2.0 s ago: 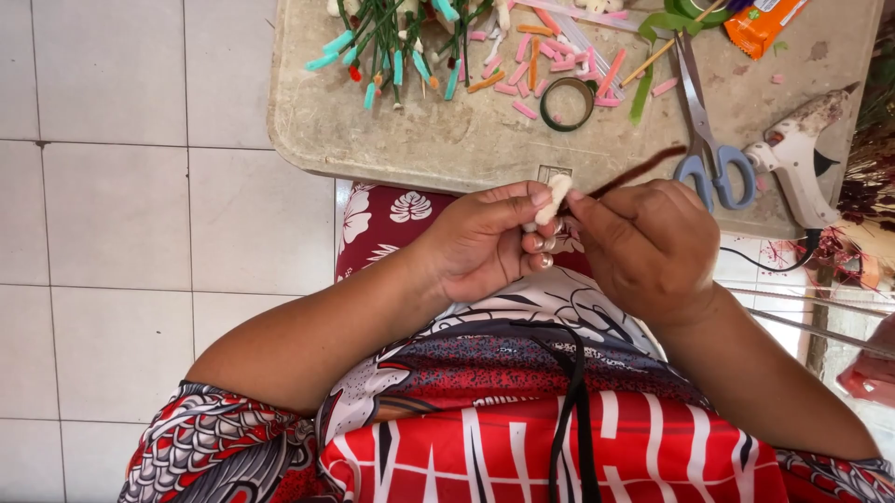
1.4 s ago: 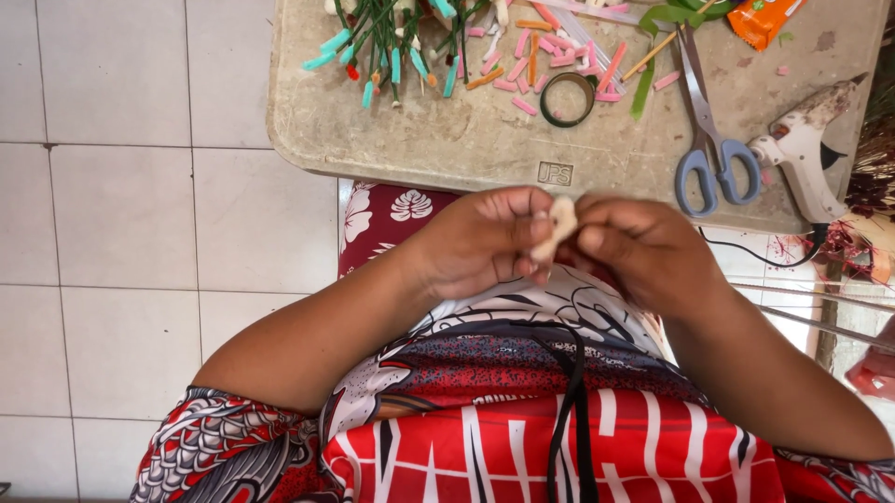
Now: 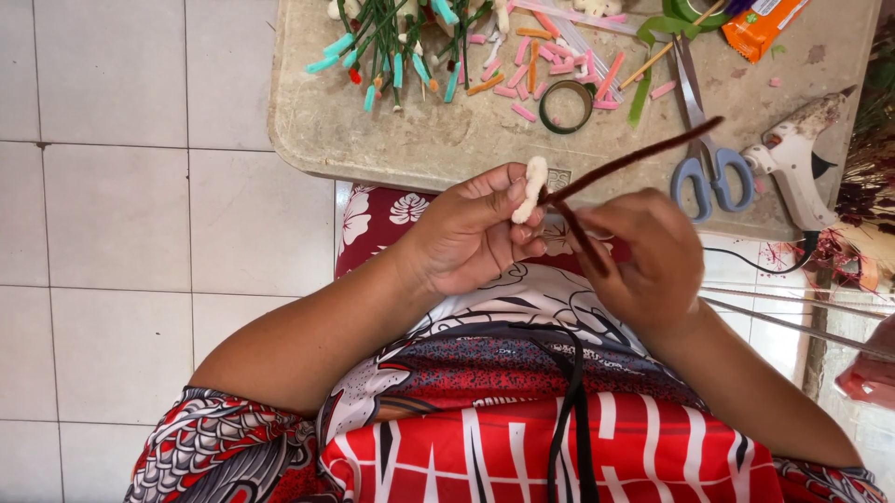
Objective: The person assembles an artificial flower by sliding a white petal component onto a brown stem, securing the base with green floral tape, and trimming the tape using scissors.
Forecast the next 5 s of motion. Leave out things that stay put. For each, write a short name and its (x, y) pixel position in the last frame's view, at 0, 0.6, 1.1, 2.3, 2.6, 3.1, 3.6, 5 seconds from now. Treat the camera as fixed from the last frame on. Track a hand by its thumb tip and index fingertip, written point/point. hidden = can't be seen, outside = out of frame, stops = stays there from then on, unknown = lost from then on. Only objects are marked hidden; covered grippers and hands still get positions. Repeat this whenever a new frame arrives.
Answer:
white pipe-cleaner flower head: (531, 190) (553, 227) (527, 174) (535, 191) (537, 194) (540, 208) (521, 215) (517, 241)
brown pipe-cleaner stem: (594, 177) (595, 223) (567, 163) (567, 202) (566, 208) (562, 204) (564, 227) (561, 243)
left hand: (523, 185)/(534, 194) (551, 215)/(556, 218) (521, 177)/(517, 181) (525, 185)/(527, 197) (530, 187)/(541, 193) (514, 174)/(564, 176) (547, 228)/(551, 214) (544, 247)/(545, 231)
right hand: (567, 234)/(579, 210) (579, 234)/(579, 250) (554, 215)/(580, 171) (595, 204)/(578, 194) (568, 209)/(579, 193) (576, 214)/(573, 212) (570, 228)/(574, 222) (569, 234)/(560, 243)

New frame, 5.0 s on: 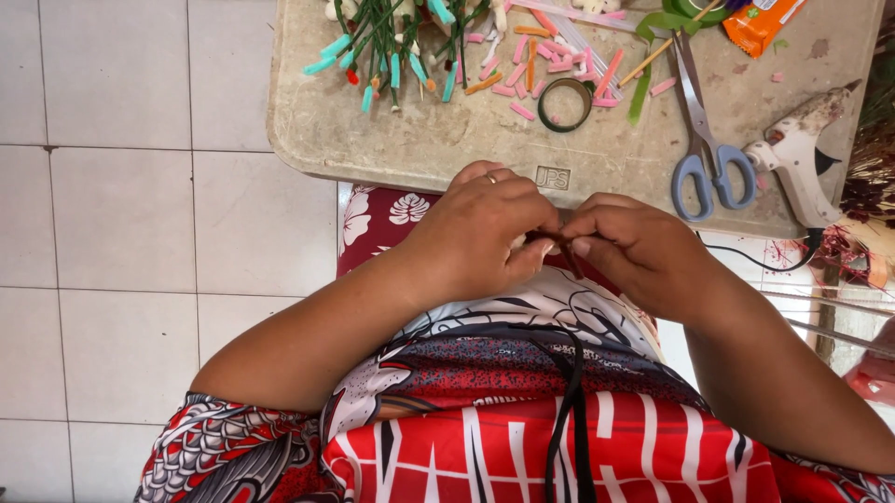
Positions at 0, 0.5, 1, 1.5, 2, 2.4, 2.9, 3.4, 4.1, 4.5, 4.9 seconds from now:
brown pipe-cleaner stem: (564, 243) (571, 239) (575, 220) (569, 228) (589, 246) (595, 222) (589, 224) (579, 225) (599, 252) (589, 238) (579, 247)
left hand: (546, 248)/(547, 232) (562, 244)/(566, 239) (561, 240)/(561, 236) (553, 232)/(542, 235) (575, 248)/(577, 231) (552, 222)/(559, 230) (568, 236)/(566, 244) (569, 235)/(560, 242) (566, 255)/(576, 254) (563, 248)/(566, 243) (568, 249)/(570, 247)
right hand: (571, 234)/(563, 244) (580, 246)/(580, 233) (574, 228)/(588, 203) (590, 221)/(573, 213) (581, 264)/(584, 248) (615, 220)/(614, 232) (586, 232)/(612, 192) (595, 226)/(589, 212) (592, 270)/(598, 236) (593, 244)/(603, 239) (578, 265)/(590, 244)

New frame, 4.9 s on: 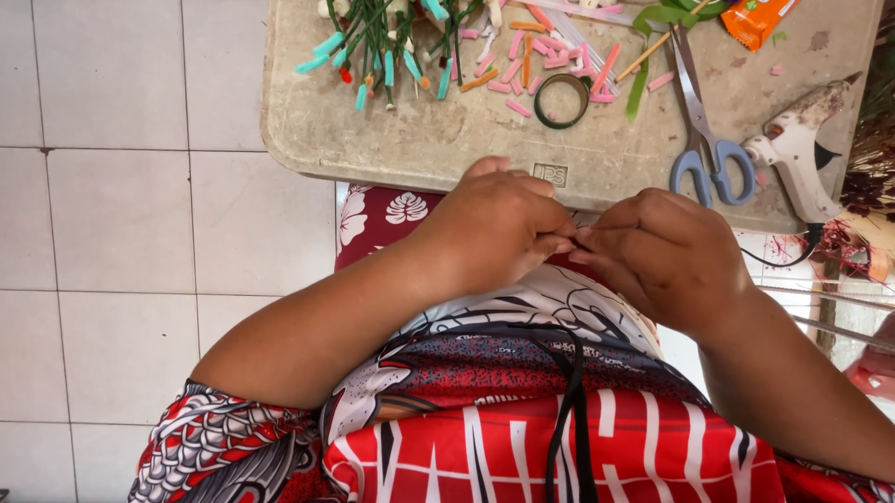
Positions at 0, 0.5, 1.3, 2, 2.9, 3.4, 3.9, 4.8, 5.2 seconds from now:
white pipe-cleaner flower head: hidden hidden (560, 261) (576, 194) (539, 156) (490, 109) (473, 105) (460, 108) (466, 106)
brown pipe-cleaner stem: (576, 243) hidden hidden hidden hidden (533, 181) (528, 178) (459, 147) (466, 145)
green floral tape roll: (561, 101) (561, 101) (561, 101) (561, 101) (561, 101) (561, 101) (561, 101) (557, 97) (585, 135)
left hand: (565, 245)/(567, 243) (593, 225)/(598, 219) (564, 262)/(562, 263) (577, 251)/(575, 203) (561, 202)/(571, 204) (534, 172)/(542, 166) (525, 166)/(519, 172) (475, 157)/(495, 150) (491, 158)/(503, 142)
right hand: (576, 261)/(587, 239) (581, 250)/(597, 239) (563, 252)/(568, 247) (585, 228)/(590, 226) (561, 230)/(568, 218) (553, 230)/(554, 223) (557, 218)/(552, 219) (559, 144)/(564, 103) (582, 179)/(596, 156)

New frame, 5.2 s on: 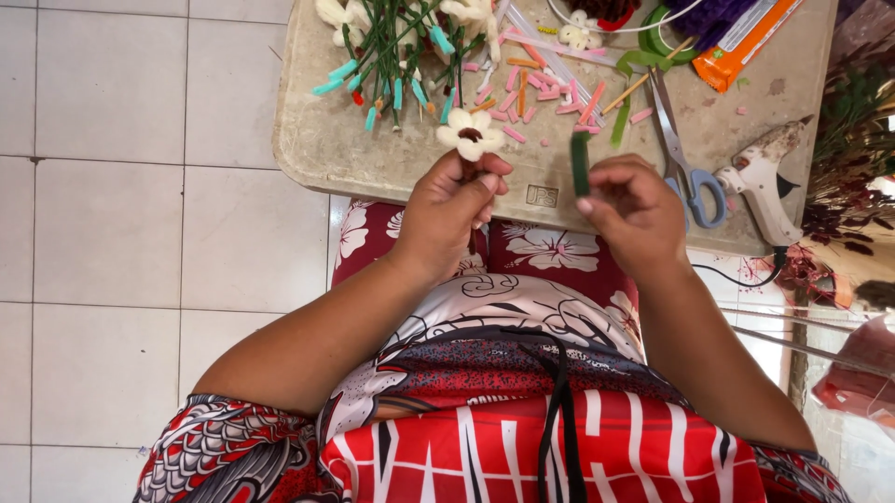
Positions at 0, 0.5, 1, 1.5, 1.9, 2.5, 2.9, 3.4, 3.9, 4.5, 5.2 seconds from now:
white pipe-cleaner flower head: (470, 134) (516, 159) (500, 146) (533, 163) (516, 157) (438, 139) (385, 109) (508, 120) (517, 136) (571, 161) (591, 176)
brown pipe-cleaner stem: (468, 170) (500, 202) (490, 220) (513, 210) (502, 210) (448, 199) (409, 171) (504, 195) (508, 185) (524, 215) (570, 198)
green floral tape roll: (580, 165) (580, 217) (567, 226) (614, 210) (698, 184) (759, 183) (651, 174) (642, 158) stops
green floral tape strip: hidden hidden hidden (569, 235) (602, 216) (602, 215) (534, 200) (588, 219) (599, 222) (594, 226) (592, 222)
left hand: (492, 182)/(503, 169) (553, 206)/(550, 181) (534, 211)/(538, 187) (546, 241)/(557, 212) (539, 239)/(551, 206) (485, 243)/(504, 203) (444, 202)/(458, 179) (552, 217)/(563, 185) (551, 212)/(555, 190) (537, 185)/(539, 184) (568, 212)/(569, 187)
right hand: (575, 205)/(588, 184) (608, 249)/(580, 240) (595, 254)/(567, 238) (618, 200)/(621, 199) (693, 182)/(683, 166) (742, 159)/(753, 157) (659, 164)/(678, 142) (591, 236)/(615, 184) (611, 219)/(625, 214) (598, 220)/(620, 201) (586, 201)/(635, 176)

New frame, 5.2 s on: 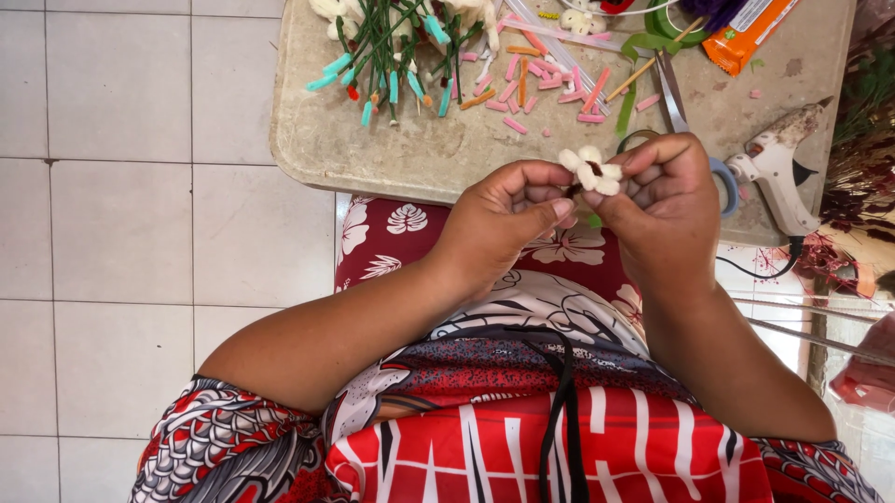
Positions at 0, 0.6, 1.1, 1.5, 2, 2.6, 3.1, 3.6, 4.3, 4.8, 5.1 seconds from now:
white pipe-cleaner flower head: (592, 170) (594, 176) (592, 203) (592, 253) (594, 183) (593, 178) (606, 207) (608, 195) (622, 195) (594, 209) (635, 168)
brown pipe-cleaner stem: (571, 193) (573, 197) (544, 245) (537, 265) hidden hidden hidden (545, 254) (538, 258) (533, 261) (544, 252)
green floral tape strip: (593, 218) (586, 215) (585, 220) (585, 225) (584, 230) (586, 224) hidden hidden hidden hidden (613, 204)
left hand: (568, 207)/(570, 182) (582, 206)/(575, 184) (570, 211)/(574, 206) (574, 245)/(577, 246) (572, 201)/(575, 195) (574, 192)/(572, 199) (583, 214)/(577, 224) (587, 216)/(608, 222) (595, 202)/(607, 204) (578, 229)/(591, 237) (613, 229)/(603, 186)
right hand: (587, 196)/(637, 170) (590, 189)/(619, 162) (598, 217)/(597, 160) (600, 250)/(599, 230) (585, 202)/(597, 198) (583, 194)/(599, 190) (599, 221)/(602, 198) (604, 209)/(605, 212) (616, 208)/(621, 196) (590, 225)/(582, 214) (626, 180)/(635, 179)

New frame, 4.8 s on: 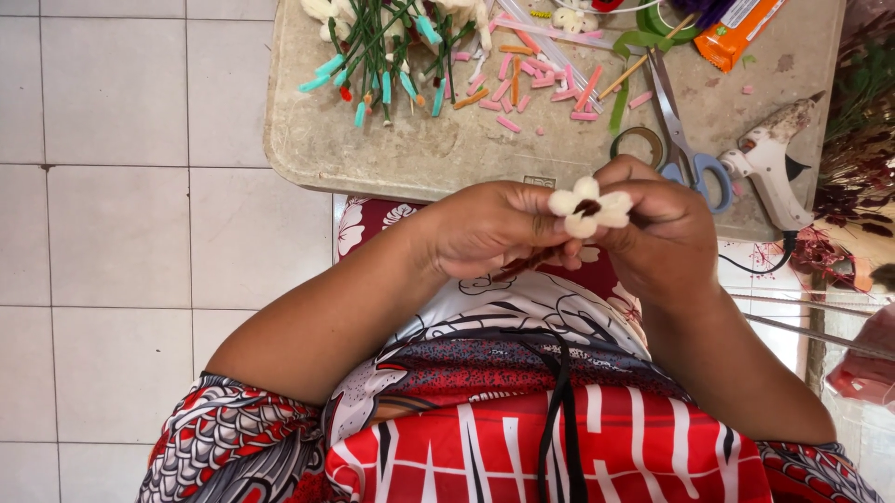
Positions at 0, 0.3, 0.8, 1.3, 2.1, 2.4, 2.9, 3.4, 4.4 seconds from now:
white pipe-cleaner flower head: (589, 208) (630, 167) (615, 176) (616, 167) (574, 143) (566, 134) (550, 142) (582, 128) (590, 140)
brown pipe-cleaner stem: (529, 261) (539, 252) (557, 236) (580, 242) (562, 229) (538, 204) (550, 196) (571, 209) (578, 229)
green floral tape strip: hidden (608, 203) (596, 193) hidden hidden hidden hidden (579, 154) (582, 168)
left hand: (573, 228)/(586, 237) (608, 228)/(598, 185) (586, 196)/(591, 205) (599, 196)/(594, 172) (577, 163)/(586, 154) (554, 150)/(574, 154) (557, 166)/(570, 169) (573, 169)/(596, 143) (573, 166)/(601, 140)
right hand: (584, 225)/(576, 213) (621, 178)/(630, 178) (610, 196)/(613, 194) (606, 177)/(617, 178) (581, 171)/(583, 176) (565, 159)/(569, 157) (560, 171)/(568, 170) (585, 163)/(583, 167) (590, 174)/(580, 152)

